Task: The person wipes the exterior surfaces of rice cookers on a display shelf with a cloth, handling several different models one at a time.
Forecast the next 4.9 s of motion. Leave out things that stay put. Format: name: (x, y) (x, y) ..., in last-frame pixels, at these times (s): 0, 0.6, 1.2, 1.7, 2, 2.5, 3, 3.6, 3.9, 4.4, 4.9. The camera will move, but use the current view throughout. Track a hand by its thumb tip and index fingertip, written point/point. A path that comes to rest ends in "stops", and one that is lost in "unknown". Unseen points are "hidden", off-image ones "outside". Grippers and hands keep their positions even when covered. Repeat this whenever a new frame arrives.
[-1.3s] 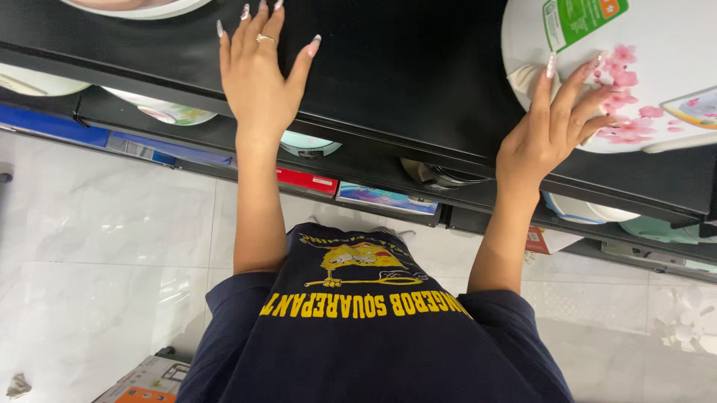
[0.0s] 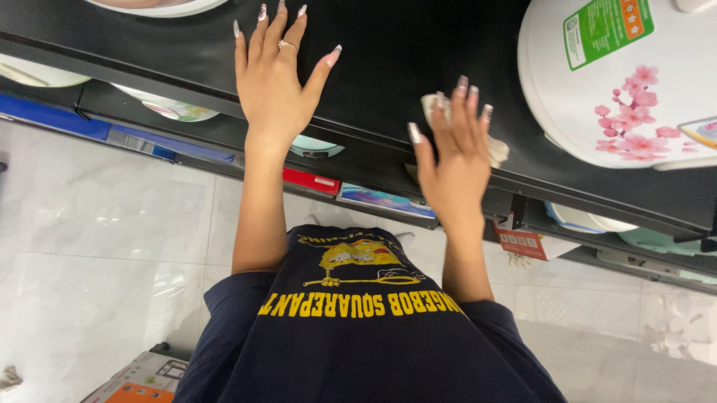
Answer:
small beige cloth: (464, 129) (427, 130) (376, 124) (404, 113) (373, 116) (373, 120) (367, 131) (347, 141) (316, 144) (247, 118) (150, 62)
left hand: (335, 54)/(303, 13) (335, 79)/(308, 34) (317, 101)/(317, 81) (316, 101)/(320, 80) (316, 98)/(318, 83) (317, 109)/(318, 84) (267, 117)/(267, 96) (274, 143)/(265, 119) (280, 151)/(268, 124) (151, 87)/(65, 62) (178, 95)/(27, 11)
right hand: (421, 131)/(437, 103) (392, 128)/(397, 104) (350, 121)/(345, 107) (379, 102)/(382, 80) (341, 113)/(338, 97) (338, 119)/(338, 110) (335, 126)/(333, 119) (321, 135)/(317, 120) (290, 136)/(286, 112) (248, 111)/(249, 99) (172, 80)/(145, 51)

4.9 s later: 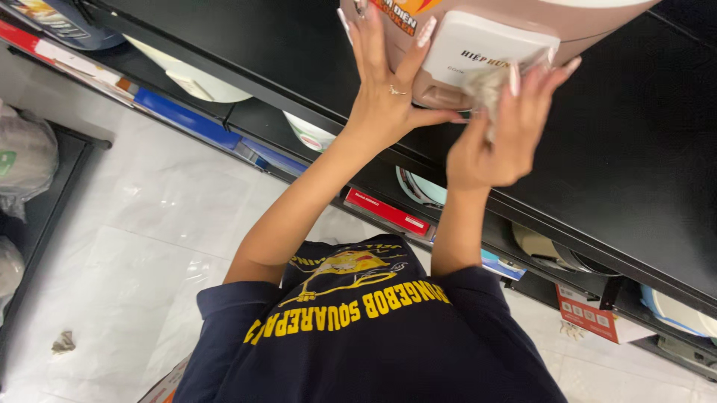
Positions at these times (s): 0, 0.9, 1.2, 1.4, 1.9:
small beige cloth: (493, 90) (504, 86) (501, 93) (479, 97) (507, 101)
left hand: (456, 116)/(426, 38) (443, 111)/(420, 35) stops
right hand: (494, 106)/(510, 81) (496, 91)/(550, 66) (496, 98)/(549, 72) (475, 109)/(533, 74) (505, 107)/(537, 93)

